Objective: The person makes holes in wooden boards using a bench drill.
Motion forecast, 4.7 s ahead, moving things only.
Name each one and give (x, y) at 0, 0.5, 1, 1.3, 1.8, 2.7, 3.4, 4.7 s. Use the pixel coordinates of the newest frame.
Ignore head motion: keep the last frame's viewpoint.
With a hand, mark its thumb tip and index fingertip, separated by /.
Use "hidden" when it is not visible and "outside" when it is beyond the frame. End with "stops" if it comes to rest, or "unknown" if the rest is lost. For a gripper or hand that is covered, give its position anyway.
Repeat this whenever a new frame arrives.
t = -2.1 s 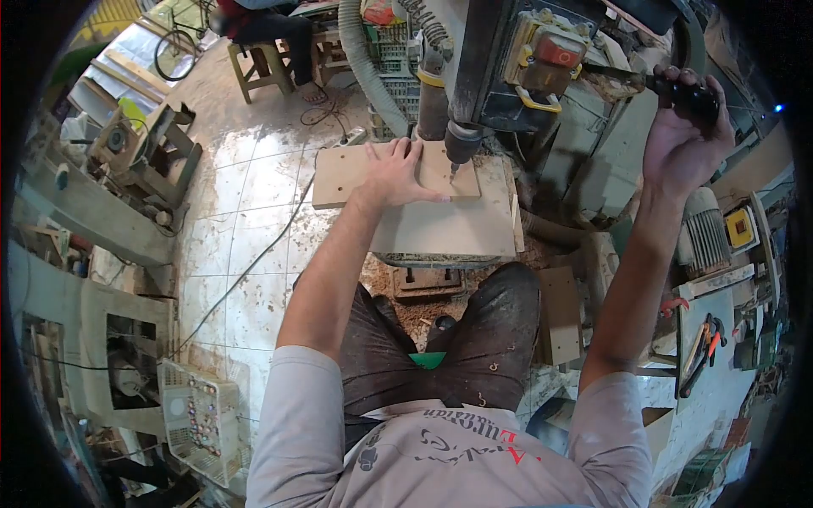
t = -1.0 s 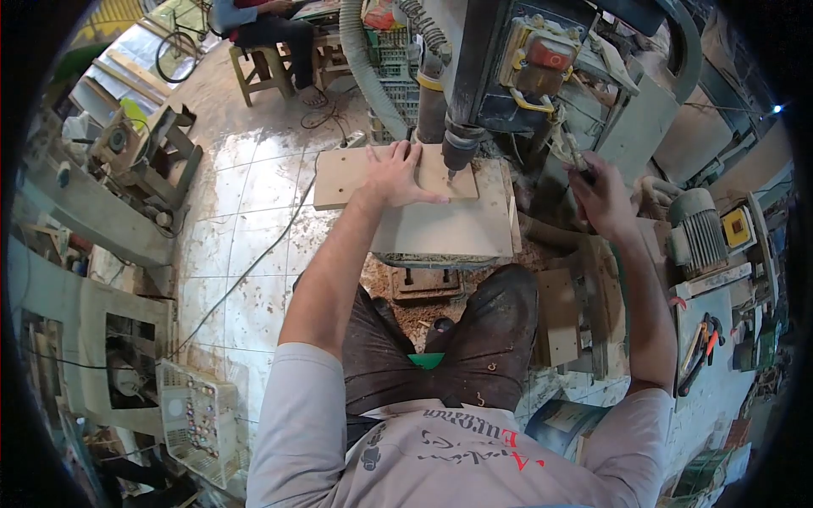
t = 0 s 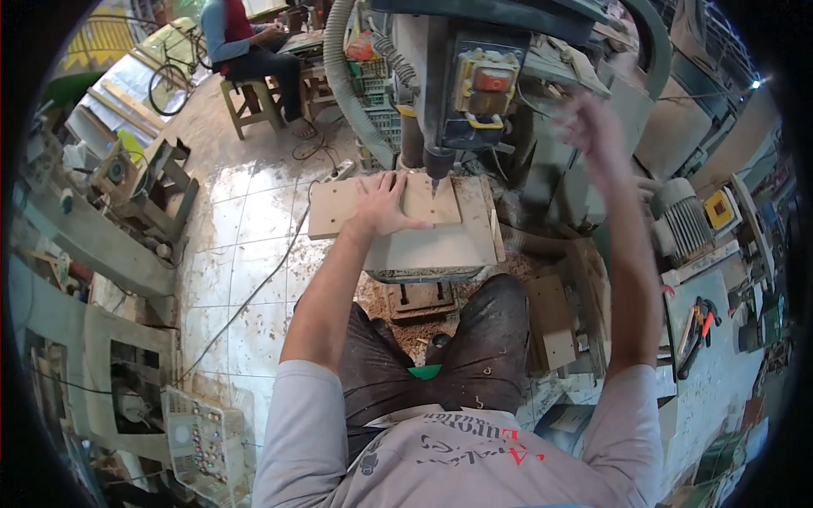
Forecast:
drilled wooden board: (385, 204) (384, 216) (386, 219) (386, 220) (386, 222) (385, 222) hidden (382, 221)
small pale stick: (494, 229) (496, 228) (486, 204) (458, 209) (455, 202) (455, 202) (449, 196) (447, 205)
left hand: (428, 231)/(399, 173) (429, 247)/(397, 183) (430, 249)/(398, 187) unknown
right hand: (579, 108)/(560, 103) (493, 225)/(503, 244) (491, 212)/(490, 204) (461, 217)/(464, 211) (458, 208)/(460, 201) (459, 209)/(463, 202) (454, 203)/(459, 198) (455, 212)/(458, 207)

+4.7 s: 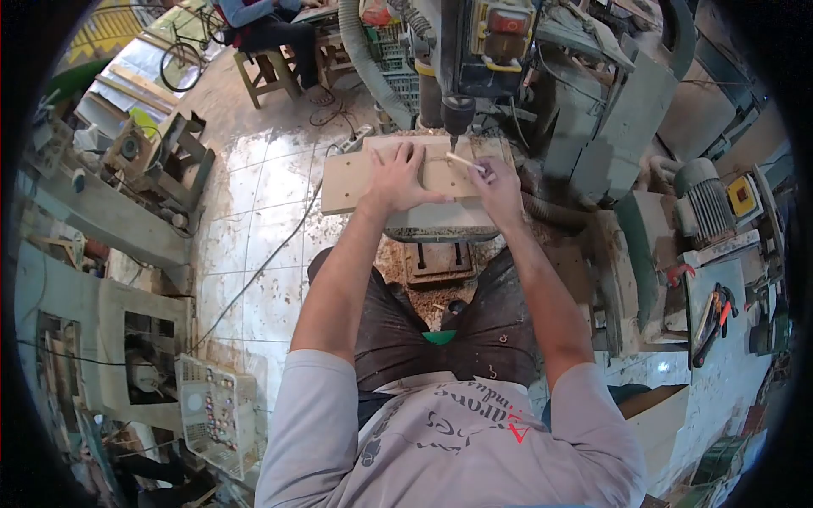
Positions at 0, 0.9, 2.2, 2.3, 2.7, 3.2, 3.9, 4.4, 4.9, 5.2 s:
drilled wooden board: (399, 179) (401, 178) (396, 176) (395, 177) (398, 176) (390, 192) (461, 275) (520, 253) (485, 250) (458, 283)
small pale stick: (466, 164) (456, 173) (494, 170) (496, 169) (513, 175) (514, 187) stops
left hand: (448, 204)/(417, 143) (449, 205)/(424, 147) (450, 214)/(432, 173) (454, 232)/(446, 193) (322, 197)/(303, 195) (324, 226)/(333, 224) (371, 298)/(384, 287) (348, 258)/(359, 240) (307, 257)/(340, 231) (298, 268)/(325, 232)
right hand: (474, 171)/(477, 166) (469, 175)/(468, 169) (503, 180)/(504, 178) (506, 180)/(507, 177) (516, 189)/(516, 189) (544, 228)/(541, 224) (554, 272)/(546, 266) (577, 307)/(587, 283) (504, 338)/(520, 304) (504, 348)/(513, 306)

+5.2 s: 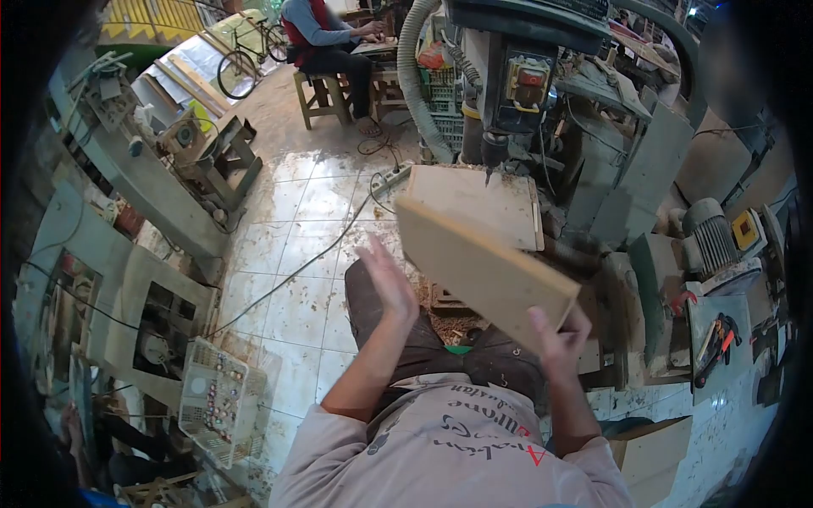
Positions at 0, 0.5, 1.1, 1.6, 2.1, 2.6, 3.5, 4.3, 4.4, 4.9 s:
drilled wooden board: (485, 272) (500, 269) (489, 292) (475, 307) (478, 318) (481, 318) (486, 313) (476, 328) (481, 336) (567, 361)
left hand: (354, 249)/(376, 231) (352, 252)/(361, 238) (410, 255)/(391, 229) (397, 263)/(400, 249) (383, 270)/(391, 264) (387, 277)/(399, 276) (389, 279)/(405, 280) (424, 298)/(427, 287) (435, 309)/(438, 293) (472, 310)/(483, 281)
right hand: (519, 331)/(528, 293) (538, 307)/(542, 288) (565, 309)/(560, 297) (575, 297)/(562, 286) (579, 296)/(553, 291) (573, 301)/(542, 297) (578, 296)/(552, 291) (546, 317)/(570, 287) (525, 334)/(550, 289) (567, 378)/(578, 359)

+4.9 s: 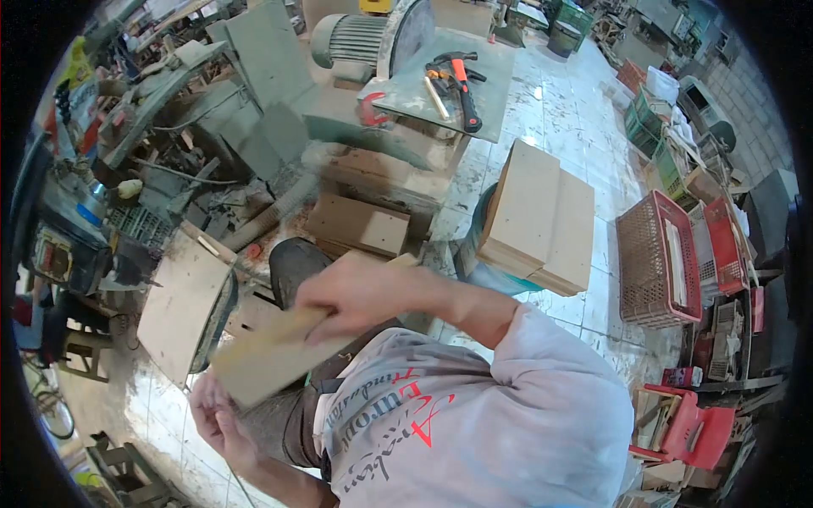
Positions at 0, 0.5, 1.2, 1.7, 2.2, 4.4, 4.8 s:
drilled wooden board: (305, 333) (566, 153) (366, 232) (347, 224) stops
drilled wooden board: (523, 203) (523, 203) (523, 203) (523, 203) (523, 203) hidden (200, 385)
left hand: (215, 414)/(203, 378) (218, 363)/(215, 335) (212, 421)/(208, 401) (221, 415)/(220, 398) (221, 410)/(220, 393) unknown
right hand: (319, 347)/(317, 309) (596, 147)/(584, 142) (373, 208)/(379, 210) (367, 256)/(357, 214) (362, 248)/(354, 206) unknown

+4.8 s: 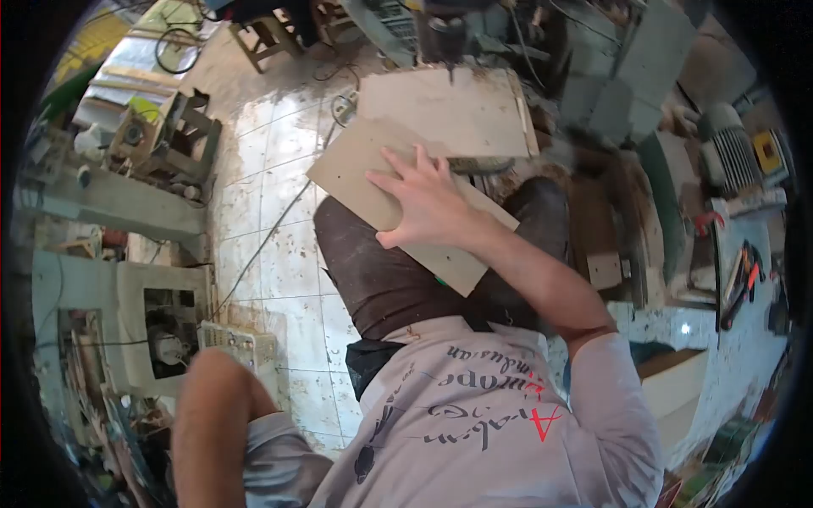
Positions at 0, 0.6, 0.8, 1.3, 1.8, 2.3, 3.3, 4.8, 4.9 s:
drilled wooden board: (413, 203) (456, 156) (514, 142) (488, 198) (436, 147) (420, 116) (415, 111) (419, 138) (420, 138)
right hand: (391, 238)/(375, 176) (428, 175)/(430, 124) (490, 150)/(499, 107) (476, 230)/(457, 172) (465, 185)/(452, 144) (462, 141)/(470, 106) (467, 125)/(477, 107) unknown

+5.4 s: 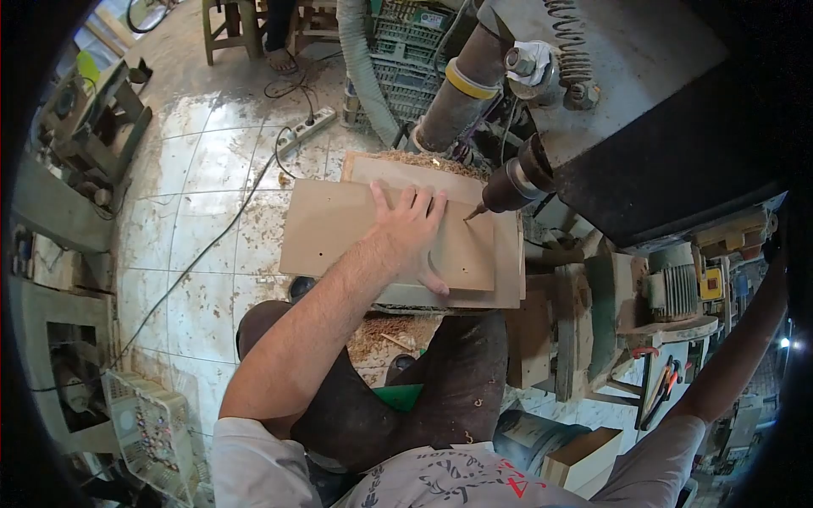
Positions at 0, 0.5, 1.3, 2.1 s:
drill feed lever with black grip: (774, 244) (773, 252) (642, 274) (598, 261)
right hand: (782, 176)/(780, 178) (777, 193)/(774, 201) (626, 262)/(628, 256) (597, 239)/(594, 252)

